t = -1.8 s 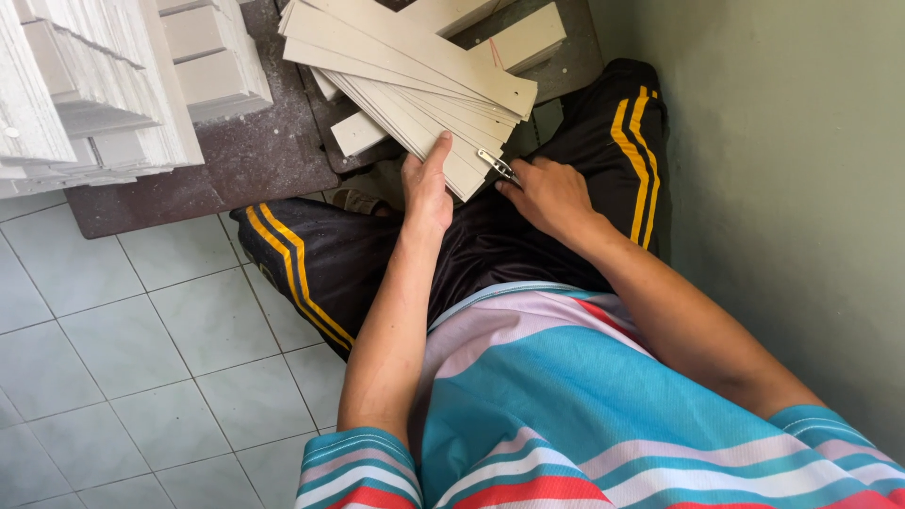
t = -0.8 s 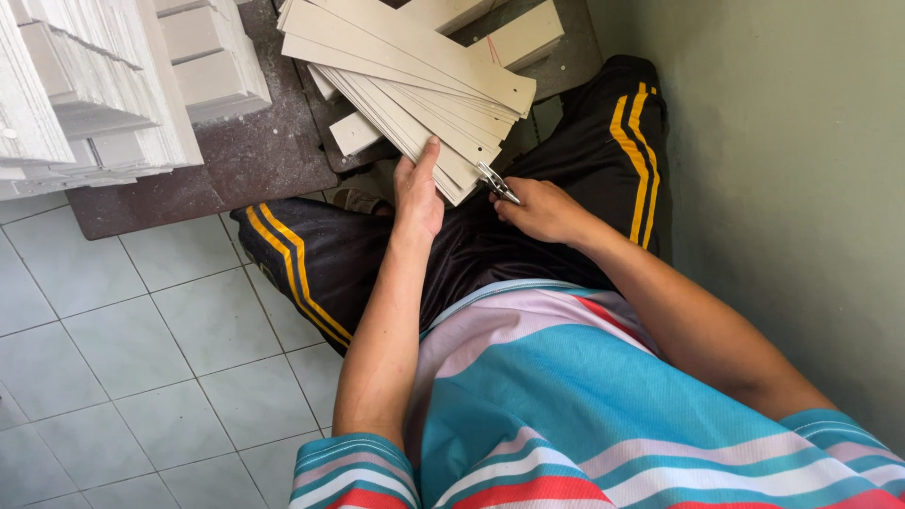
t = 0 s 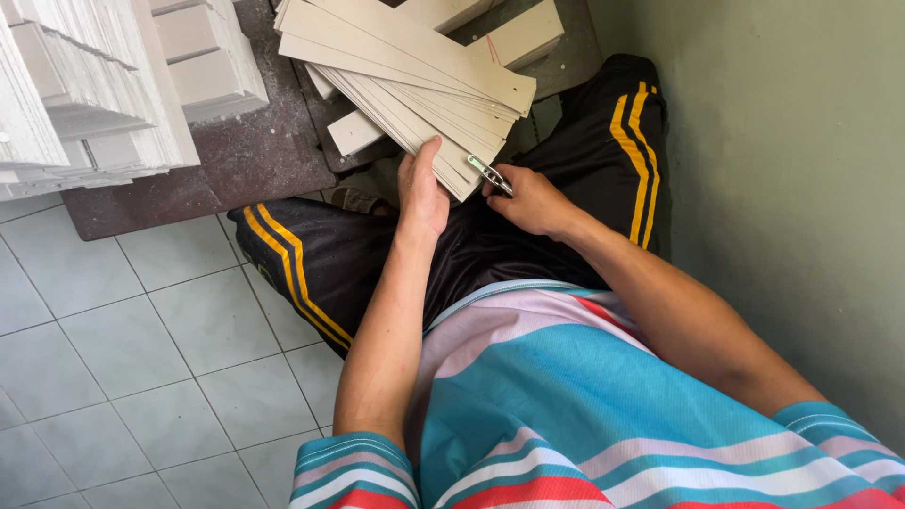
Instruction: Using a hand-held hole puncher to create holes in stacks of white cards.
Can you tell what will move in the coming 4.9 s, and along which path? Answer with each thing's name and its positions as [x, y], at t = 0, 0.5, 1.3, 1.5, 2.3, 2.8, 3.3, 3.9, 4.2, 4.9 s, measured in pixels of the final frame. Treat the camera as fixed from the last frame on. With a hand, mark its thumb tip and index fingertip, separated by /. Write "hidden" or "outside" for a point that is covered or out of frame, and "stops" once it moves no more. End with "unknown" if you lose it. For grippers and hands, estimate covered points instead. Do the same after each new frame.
right hand: [489, 199]/[486, 194] [502, 184]/[517, 183] [504, 194]/[513, 202] [499, 197]/[506, 205] [486, 201]/[485, 195] [502, 185]/[511, 178] [499, 193]/[517, 198] [484, 201]/[486, 200] [489, 199]/[488, 192] [503, 193]/[509, 200]

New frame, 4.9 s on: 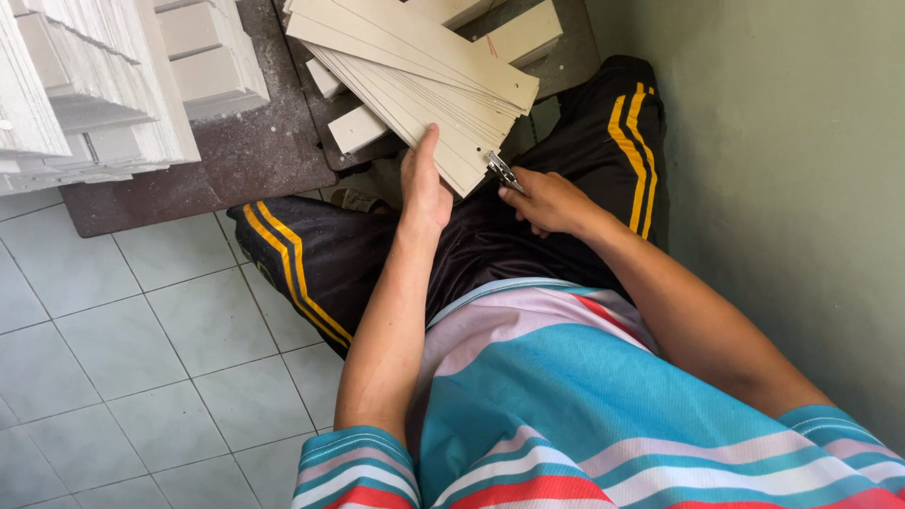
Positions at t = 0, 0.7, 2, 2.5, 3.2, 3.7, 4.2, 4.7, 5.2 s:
right hand: [503, 191]/[509, 198] [490, 196]/[493, 205] [497, 191]/[515, 197] [481, 198]/[483, 202] [494, 191]/[497, 189] [511, 188]/[515, 195] [507, 192]/[517, 196] [488, 194]/[491, 201] [492, 191]/[491, 185]

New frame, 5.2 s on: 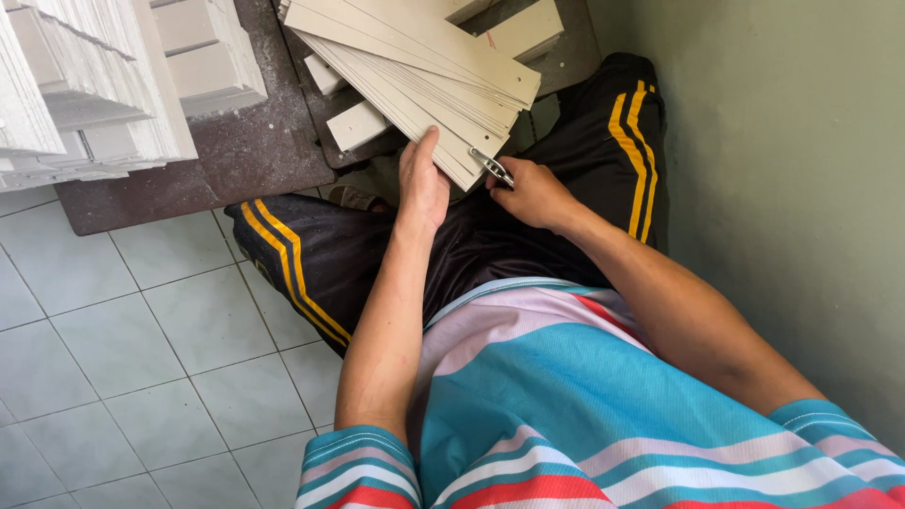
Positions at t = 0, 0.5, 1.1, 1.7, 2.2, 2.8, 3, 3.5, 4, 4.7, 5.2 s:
right hand: [492, 192]/[490, 186] [506, 181]/[514, 185] [490, 192]/[496, 200] [486, 197]/[483, 192] [495, 182]/[512, 185] [494, 199]/[503, 205] [486, 200]/[492, 208] [480, 202]/[480, 198] [496, 186]/[512, 186] [507, 189]/[519, 198] [502, 197]/[509, 201]

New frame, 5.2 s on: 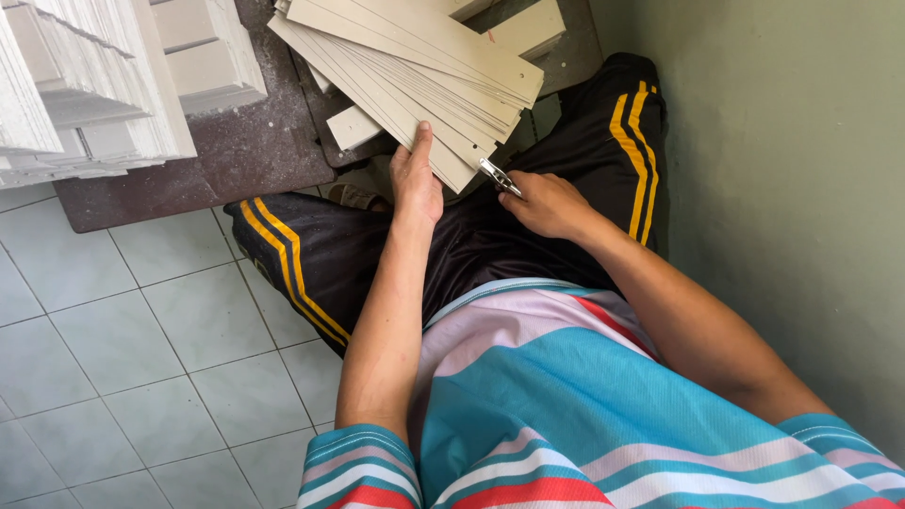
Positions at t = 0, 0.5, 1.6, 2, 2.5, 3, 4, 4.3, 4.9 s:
right hand: [503, 196]/[511, 200] [495, 199]/[505, 206] [496, 187]/[506, 182] [500, 185]/[511, 190] [485, 192]/[493, 202] [481, 200]/[482, 194] [500, 201]/[515, 205] [488, 199]/[498, 205] [480, 201]/[482, 197]

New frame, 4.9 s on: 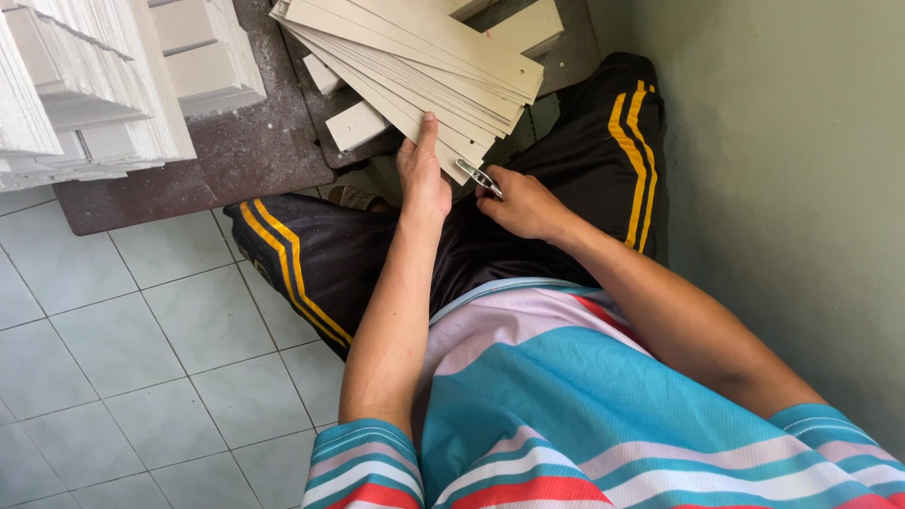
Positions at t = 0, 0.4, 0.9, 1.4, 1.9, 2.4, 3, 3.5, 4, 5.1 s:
metal hole puncher: [481, 177] [483, 174] [508, 163] [523, 64] [473, 160] [607, 95] [609, 89] [604, 90] [604, 94] outside
loose stack of white cards: [416, 68] [417, 64] [417, 57] [404, 44] [351, 67] [439, 7] outside outside outside [383, 0]
left hand: [431, 115]/[430, 118] [423, 109]/[430, 109] [433, 99]/[440, 103] [441, 96]/[416, 115] [410, 144]/[378, 137] [398, 104]/[370, 83] [410, 90]/[388, 70] [410, 51]/[391, 43] [390, 42]/[373, 30] [426, 70]/[401, 53]
right hand: [479, 201]/[481, 198] [486, 199]/[483, 194] [516, 183]/[514, 179] [510, 92]/[523, 89] [468, 184]/[463, 176] [592, 107]/[592, 103] [589, 100]/[590, 98] [588, 104]/[587, 105] [585, 105]/[587, 106] outside

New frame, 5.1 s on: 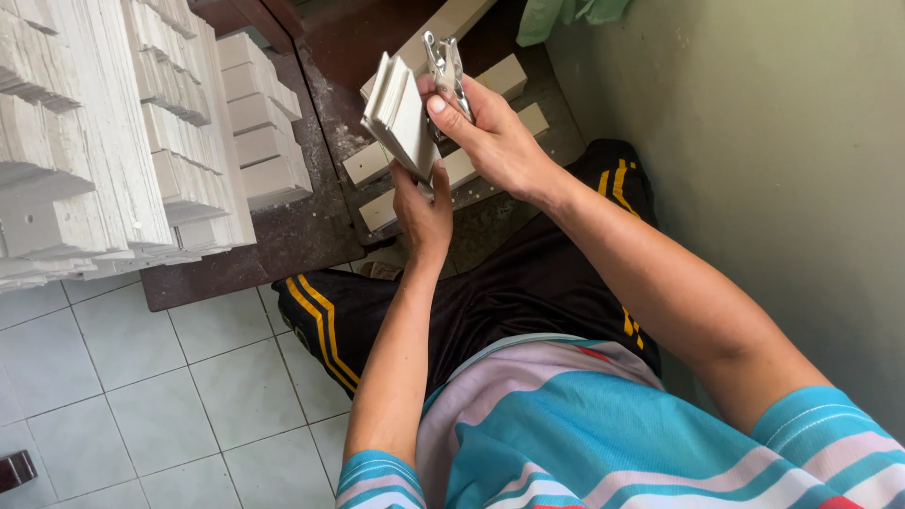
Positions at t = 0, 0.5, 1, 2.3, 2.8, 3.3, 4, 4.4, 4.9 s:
metal hole puncher: [447, 73] [453, 74] [477, 63] [430, 48] [422, 73] [544, 47] [579, 158] [553, 188] [550, 154]
loose stack of white cards: [402, 122] [420, 123] [415, 131] [437, 130] [426, 117] [443, 106] [430, 120] [410, 101] [360, 177]
left hand: [436, 164]/[417, 152] [459, 159]/[414, 124] [455, 155]/[444, 154] [467, 149]/[438, 130] [447, 152]/[437, 137] [430, 171]/[416, 161] [430, 159]/[407, 156] [425, 121]/[418, 129] [357, 182]/[360, 153]
right hand: [433, 102]/[412, 98] [438, 108]/[422, 111] [450, 100]/[434, 89] [423, 101]/[464, 72] [402, 162]/[435, 96] [503, 50]/outside [560, 167]/[563, 167] [531, 199]/[533, 205] [517, 172]/[510, 155]

